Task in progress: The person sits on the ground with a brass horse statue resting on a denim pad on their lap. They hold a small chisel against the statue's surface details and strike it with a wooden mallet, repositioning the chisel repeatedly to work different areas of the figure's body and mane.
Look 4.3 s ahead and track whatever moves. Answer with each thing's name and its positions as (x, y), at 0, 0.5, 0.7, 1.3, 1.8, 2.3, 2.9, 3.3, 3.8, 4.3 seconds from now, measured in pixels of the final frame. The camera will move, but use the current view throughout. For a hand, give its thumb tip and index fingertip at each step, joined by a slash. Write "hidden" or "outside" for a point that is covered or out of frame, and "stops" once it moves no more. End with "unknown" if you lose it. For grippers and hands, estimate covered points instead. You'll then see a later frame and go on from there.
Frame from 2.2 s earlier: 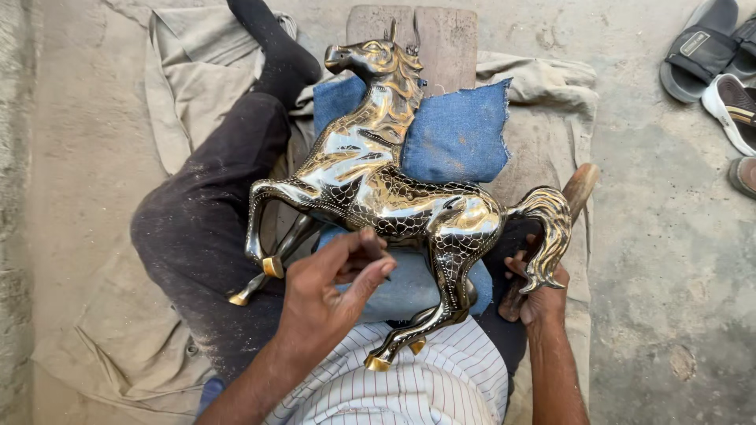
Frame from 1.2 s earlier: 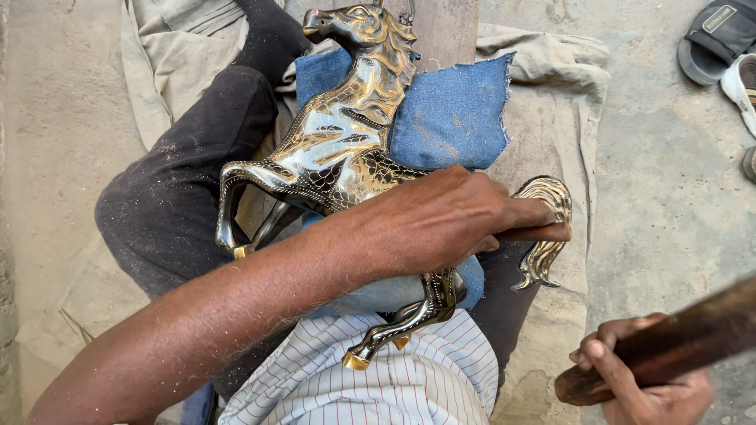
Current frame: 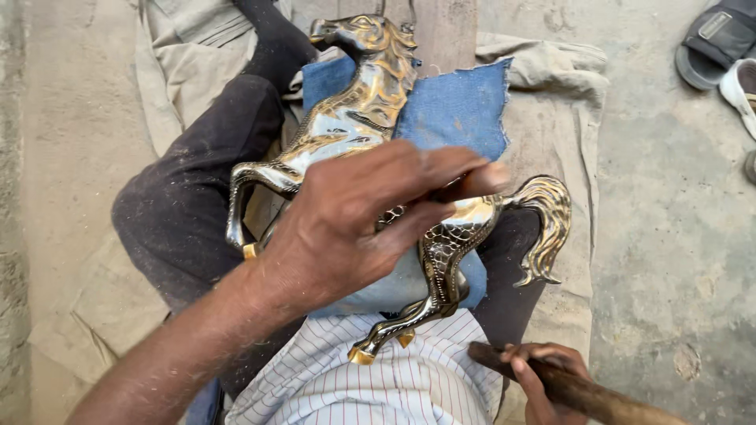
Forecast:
small metal chisel: (470, 185) (359, 196) (338, 182) (357, 178) (369, 182) (360, 182) (344, 173) (341, 184) (338, 184) (320, 167)
wooden mallet stick: (579, 396) (637, 341) (629, 234) (503, 159) (472, 160) (453, 155) (453, 148) (434, 168) (452, 166) (458, 145)
left hand: (453, 217)/(482, 164) (366, 220)/(360, 179) (359, 206)/(335, 162) (380, 206)/(355, 159) (384, 208)/(364, 169) (376, 206)/(356, 175) (364, 201)/(345, 158) (360, 199)/(343, 171) (357, 201)/(335, 167) (343, 197)/(318, 156)
right hand: (520, 362)/(540, 355) (567, 338)/(602, 297) (583, 298)/(595, 271) (610, 209)/(585, 130) (575, 199)/(544, 129) (547, 202)/(534, 122) (543, 202)/(534, 130) (522, 212)/(503, 139) (548, 216)/(528, 135) (540, 195)/(529, 127)

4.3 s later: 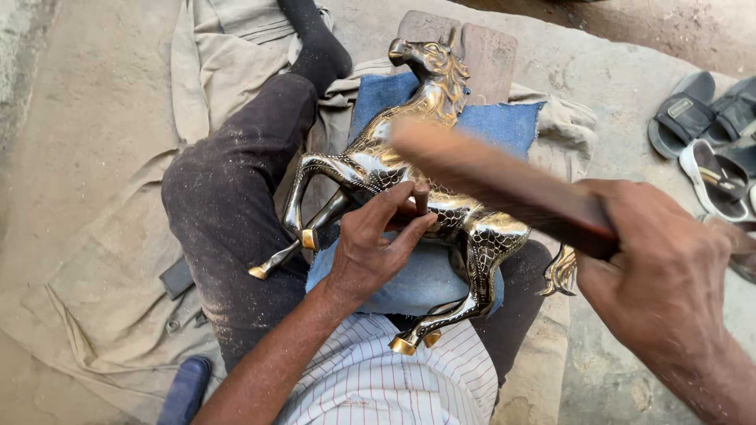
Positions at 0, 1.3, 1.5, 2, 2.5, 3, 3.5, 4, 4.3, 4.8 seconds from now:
small metal chisel: (422, 198) (419, 204) (412, 201) (411, 205) hidden hidden hidden (402, 207) stops
wooden mallet stick: (537, 198) (515, 210) (528, 191) (514, 208) (504, 224) (501, 221) (493, 223) (529, 221) (502, 247) (515, 234)
left hand: (435, 224)/(424, 190) (419, 218)/(414, 196) (420, 214)/(411, 191) (415, 215)/(406, 199) (419, 216)/(413, 196) (417, 220)/(412, 204) (414, 220)/(409, 212) (415, 217)/(407, 197) (408, 220)/(403, 206) (407, 222)/(399, 208)
right hand: (599, 243)/(599, 195) (565, 248)/(574, 207) (564, 238)/(562, 197) (557, 252)/(564, 205) (573, 247)/(574, 210) (568, 254)/(566, 219) (560, 266)/(557, 227) (552, 261)/(575, 227) (556, 266)/(562, 231) (555, 267)/(570, 230)

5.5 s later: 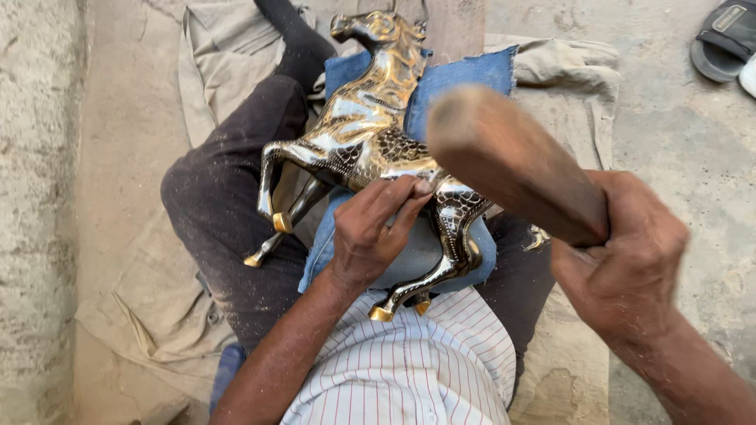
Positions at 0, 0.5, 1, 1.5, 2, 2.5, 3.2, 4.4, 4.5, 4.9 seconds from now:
small metal chisel: (421, 190) (423, 189) (423, 184) (449, 162) (458, 171) (463, 182) (461, 181) (456, 188) stops
wooden mallet stick: (537, 177) (537, 166) (561, 133) (585, 187) (640, 234) (626, 195) (602, 196) (571, 230) (620, 274) (566, 241)
left hand: (419, 201)/(413, 187) (422, 200)/(416, 187) (428, 198)/(420, 180) (443, 189)/(454, 145) (441, 196)/(464, 155) (449, 196)/(465, 170) (435, 193)/(471, 168) (440, 198)/(465, 181) (438, 190)/(468, 174) (436, 199)/(456, 177)
right hand: (564, 221)/(562, 181) (561, 221)/(557, 175) (564, 213)/(567, 174) (523, 253)/(546, 220) (556, 269)/(583, 256) (548, 235)/(569, 229) (532, 239)/(559, 227) (530, 266)/(558, 268) (545, 255)/(560, 266) (534, 275)/(558, 273)

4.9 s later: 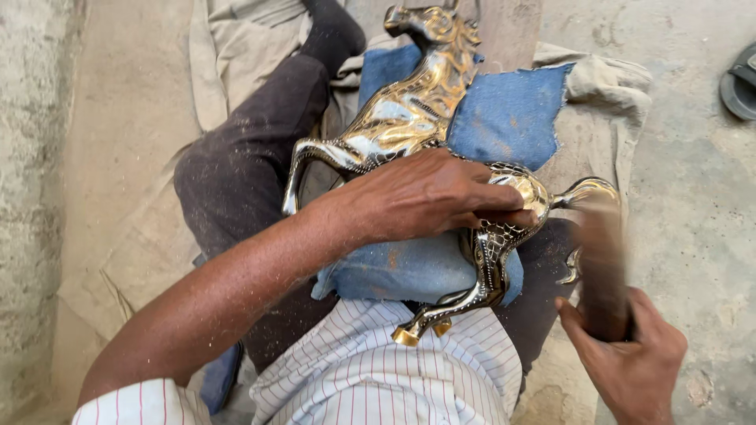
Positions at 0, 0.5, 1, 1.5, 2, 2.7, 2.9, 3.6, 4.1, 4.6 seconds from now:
brass horse statue: (416, 153) (416, 153) (416, 153) (416, 153) (416, 153) (416, 153) (416, 153) (416, 153) (416, 153) (434, 176)
small metal chisel: (510, 217) (505, 220) (501, 216) (496, 212) (492, 212) (487, 213) (486, 211) (476, 216) (515, 375) (487, 355)
wooden mallet stick: (604, 277) (626, 285) (625, 281) (638, 284) (683, 293) (605, 275) (680, 292) (587, 278) (605, 326) (646, 239)
left hand: (486, 226)/(511, 207) (487, 228)/(507, 209) (478, 229)/(508, 211) (472, 226)/(509, 205) (463, 223)/(510, 203) (459, 223)/(503, 198) (459, 224)/(498, 199) (463, 223)/(489, 211) (485, 368)/(514, 363) (483, 359)/(483, 336)
right hand: (565, 307)/(591, 309) (584, 305)/(613, 304) (586, 303)/(614, 306) (590, 298)/(618, 299) (592, 290)/(637, 293) (607, 296)/(636, 301) (604, 293)/(626, 289) (577, 305)/(609, 297) (560, 303)/(580, 303) (589, 231)/(614, 228)

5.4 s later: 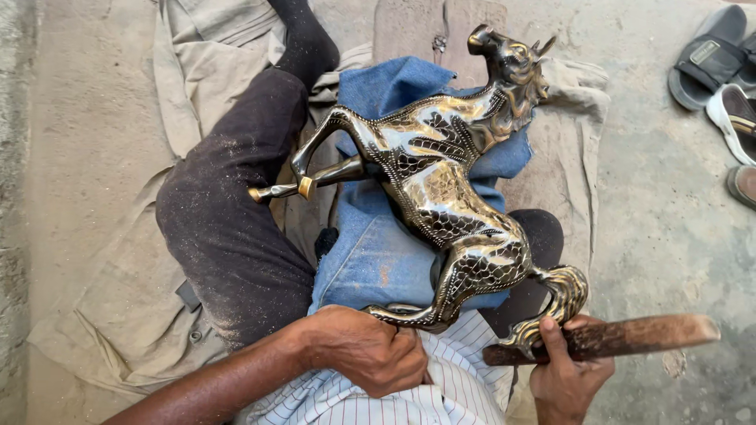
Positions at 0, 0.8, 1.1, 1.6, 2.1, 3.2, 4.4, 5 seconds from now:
small metal chisel: (426, 377) (436, 262) (476, 305) (486, 309) (484, 316) (480, 311) (489, 333) (510, 342)
wooden mallet stick: (602, 340) (598, 313) (649, 392) (680, 341) (628, 324) (696, 268) (613, 329) (648, 401)
left hand: (406, 358)/(401, 345) (446, 297)/(446, 258) (476, 330)/(488, 293) (481, 334)/(492, 296) (481, 336)/(489, 304) (473, 333)/(478, 300) (483, 347)/(493, 323) (488, 354)/(520, 330)
right hand: (546, 321)/(563, 328) (543, 333)/(553, 328) (601, 375)/(628, 362) (610, 370)/(639, 352) (646, 352)/(662, 319) (691, 341)/(666, 317) (664, 346)/(666, 333) (569, 414)/(602, 377)

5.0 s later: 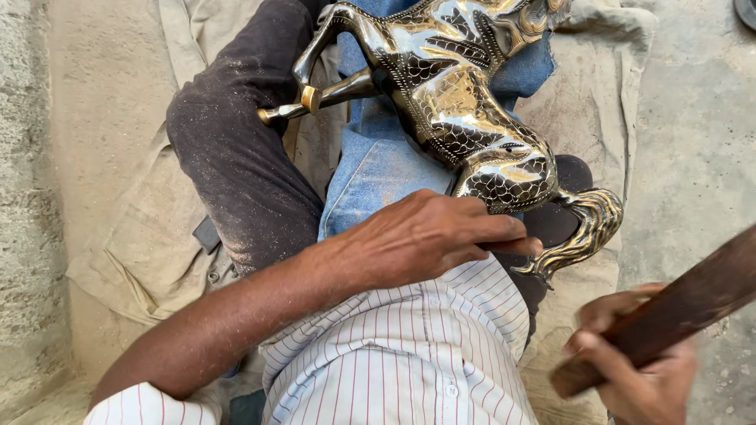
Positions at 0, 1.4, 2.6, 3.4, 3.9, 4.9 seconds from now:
small metal chisel: (514, 247) (515, 264) (507, 264) (473, 225) (406, 192) (417, 174)
wooden mallet stick: (667, 316) (586, 311) (579, 309) (644, 307) (616, 252) (657, 227)
left hand: (489, 260)/(524, 234) (482, 269)/(531, 262) (473, 273)/(515, 260) (453, 250)/(481, 205) (424, 207)/(400, 172) (430, 199)/(425, 165)
right hand: (578, 333)/(617, 296) (570, 329)/(591, 323) (573, 324)/(590, 321) (561, 305)/(581, 294) (559, 245)/(577, 240) (594, 225)/(599, 216)

